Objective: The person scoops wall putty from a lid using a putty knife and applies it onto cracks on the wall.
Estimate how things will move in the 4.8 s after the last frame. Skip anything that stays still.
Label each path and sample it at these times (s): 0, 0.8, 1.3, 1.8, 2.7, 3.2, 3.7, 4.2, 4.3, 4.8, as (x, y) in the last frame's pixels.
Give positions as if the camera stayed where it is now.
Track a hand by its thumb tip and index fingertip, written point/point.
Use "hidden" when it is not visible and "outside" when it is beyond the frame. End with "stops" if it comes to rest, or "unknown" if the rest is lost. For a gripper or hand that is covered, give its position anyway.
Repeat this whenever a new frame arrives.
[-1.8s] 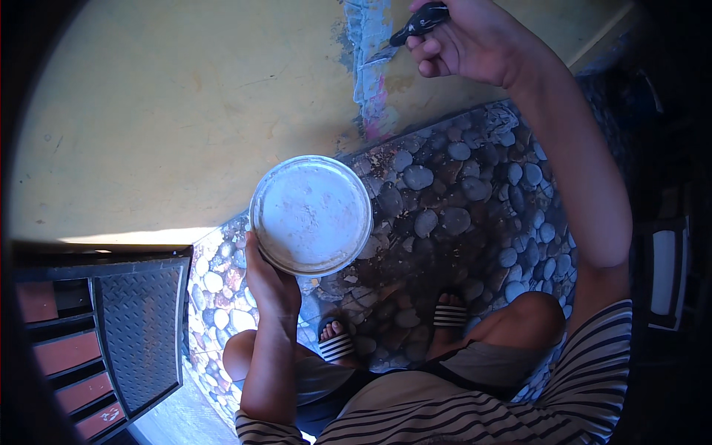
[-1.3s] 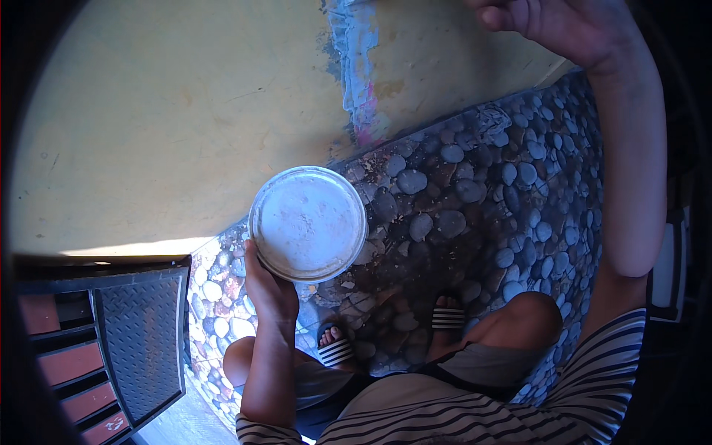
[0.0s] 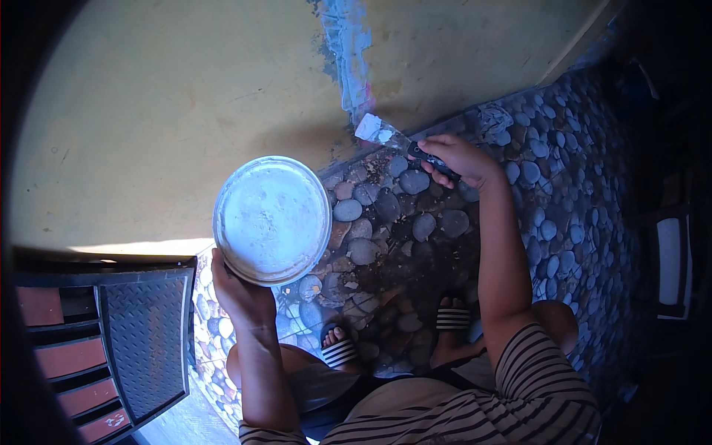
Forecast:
putty knife with black handle: (408, 147) (401, 159) (383, 159) (371, 127) (370, 89) (372, 27) outside (435, 93) (440, 99) (439, 47)
right hand: (422, 142)/(415, 155) (402, 155)/(399, 162) (384, 154)/(382, 158) (374, 115)/(374, 124) (375, 72)/(379, 83) outside/(381, 11) outside (468, 129)/(450, 100) (471, 122)/(451, 103) (470, 87)/(446, 68)

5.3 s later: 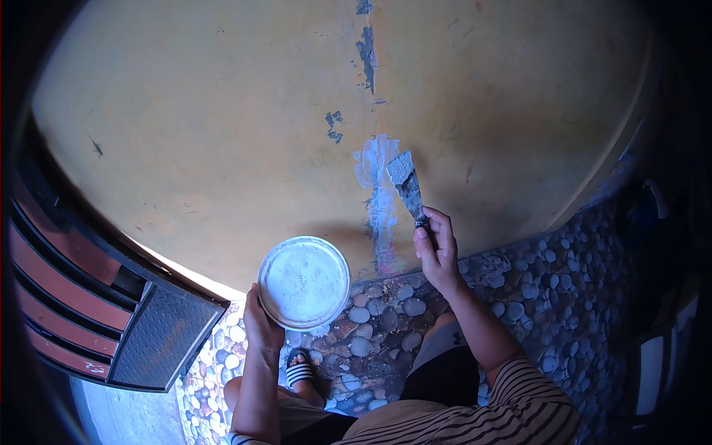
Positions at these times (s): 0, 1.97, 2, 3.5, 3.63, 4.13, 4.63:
round white plastic lid: (304, 283) (304, 301) (305, 302) (300, 301) (301, 301) (305, 301) (308, 302)
putty knife with black handle: (415, 206) (426, 73) (432, 75) (431, 93) (441, 98) (440, 104) (425, 89)
left hand: (254, 284)/(272, 274) (251, 303)/(268, 293) stops
right hand: (420, 230)/(423, 210) (468, 93)/(466, 75) (471, 97)/(469, 79) (463, 110)/(474, 100) (470, 113)/(485, 105) (475, 130)/(469, 101) (465, 109)/(449, 83)

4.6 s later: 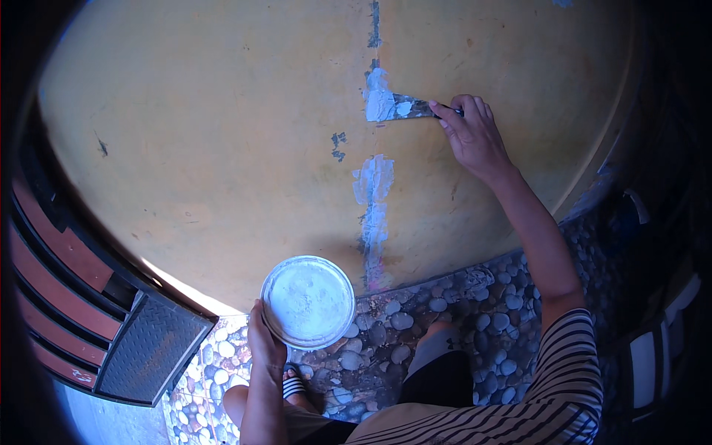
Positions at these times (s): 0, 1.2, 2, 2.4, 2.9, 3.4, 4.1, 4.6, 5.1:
putty knife with black handle: (417, 108) (415, 76) (410, 41) (422, 32) (415, 23) (414, 45) (400, 72) (399, 73) (409, 123)
right hand: (447, 123)/(436, 103) (452, 97)/(440, 76) (450, 64)/(439, 44) (460, 53)/(447, 32) (460, 45)/(447, 25) (431, 83)/(434, 59) (408, 115)/(418, 89) (406, 115)/(415, 89) (413, 169)/(422, 143)

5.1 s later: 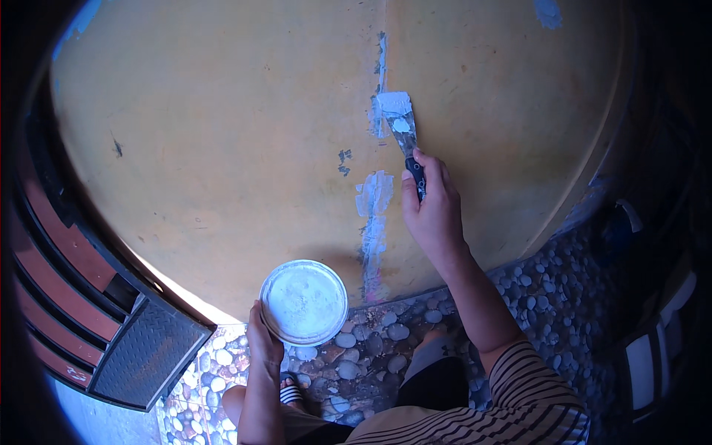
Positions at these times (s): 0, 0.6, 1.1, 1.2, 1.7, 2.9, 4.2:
round white plastic lid: (304, 303) (300, 304) (296, 301) (291, 301) (302, 308) (227, 247) (412, 156)
putty knife with black handle: (406, 140) (396, 183) (379, 245) (378, 267) (393, 239) (618, 131) (539, 132)
left hand: (256, 301)/(271, 294) (253, 303)/(268, 294) (249, 304)/(265, 294) (244, 306)/(260, 296) (251, 303)/(272, 295) (52, 297)/(123, 284) (272, 175)/(312, 214)
right hand: (409, 181)/(417, 158) (401, 218)/(408, 197) (382, 271)/(389, 253) (384, 288)/(390, 271) (399, 264)/(404, 241) (656, 122)/(626, 142) (570, 126)/(539, 128)

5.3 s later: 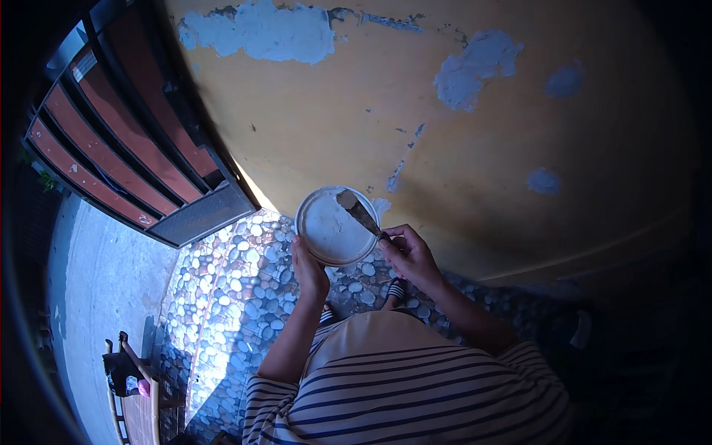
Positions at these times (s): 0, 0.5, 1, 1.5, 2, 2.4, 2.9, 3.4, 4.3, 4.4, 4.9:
round white plastic lid: (337, 226) (325, 243) (317, 248) (324, 245) (322, 244) (318, 245) (316, 239) (313, 237) (312, 235) (313, 234) (313, 240)
putty knife with black handle: (369, 221) (447, 174) (448, 158) (454, 156) (453, 157) (454, 156) (450, 155) (454, 170) (449, 155) (452, 157) (443, 171)
left hand: (294, 237)/(308, 229) (284, 257)/(297, 247) (278, 262)/(290, 253) (284, 257)/(297, 249) (283, 255)/(296, 248) (279, 256)/(292, 249) (277, 253)/(291, 245) stops
right hand: (386, 243)/(387, 235) (462, 190)/(459, 190) (462, 170)/(459, 171) (469, 167)/(467, 167) (468, 167)/(466, 167) (469, 166)/(468, 165) (465, 168)/(464, 168) (463, 178)/(463, 178) (464, 168)/(463, 168) (465, 170)/(464, 171) (456, 181)/(455, 181)

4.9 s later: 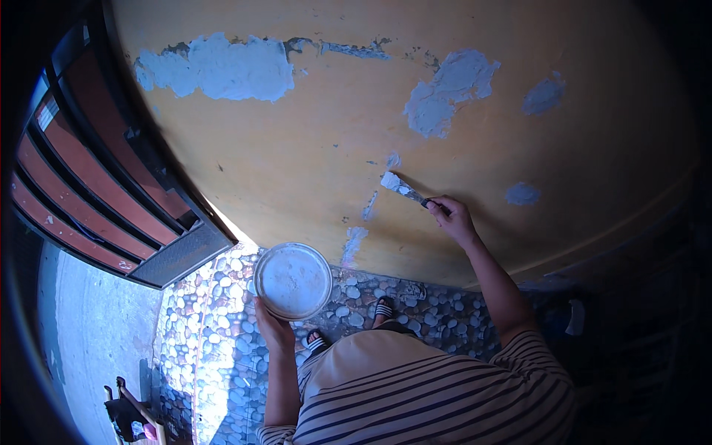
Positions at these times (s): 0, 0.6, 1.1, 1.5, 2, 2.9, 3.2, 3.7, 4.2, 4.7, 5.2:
putty knife with black handle: (414, 195) (416, 192) (418, 183) (418, 169) (422, 177) (406, 190) (413, 197) (401, 203) (392, 191) (387, 205) (382, 215)
right hand: (429, 204)/(428, 203) (430, 202)/(429, 200) (441, 198)/(438, 185) (439, 187)/(435, 176) (443, 197)/(439, 184) (427, 212)/(422, 198) (431, 216)/(428, 204) (404, 229)/(413, 216) (386, 219)/(397, 209) (383, 228)/(393, 219) (381, 236)/(391, 228)

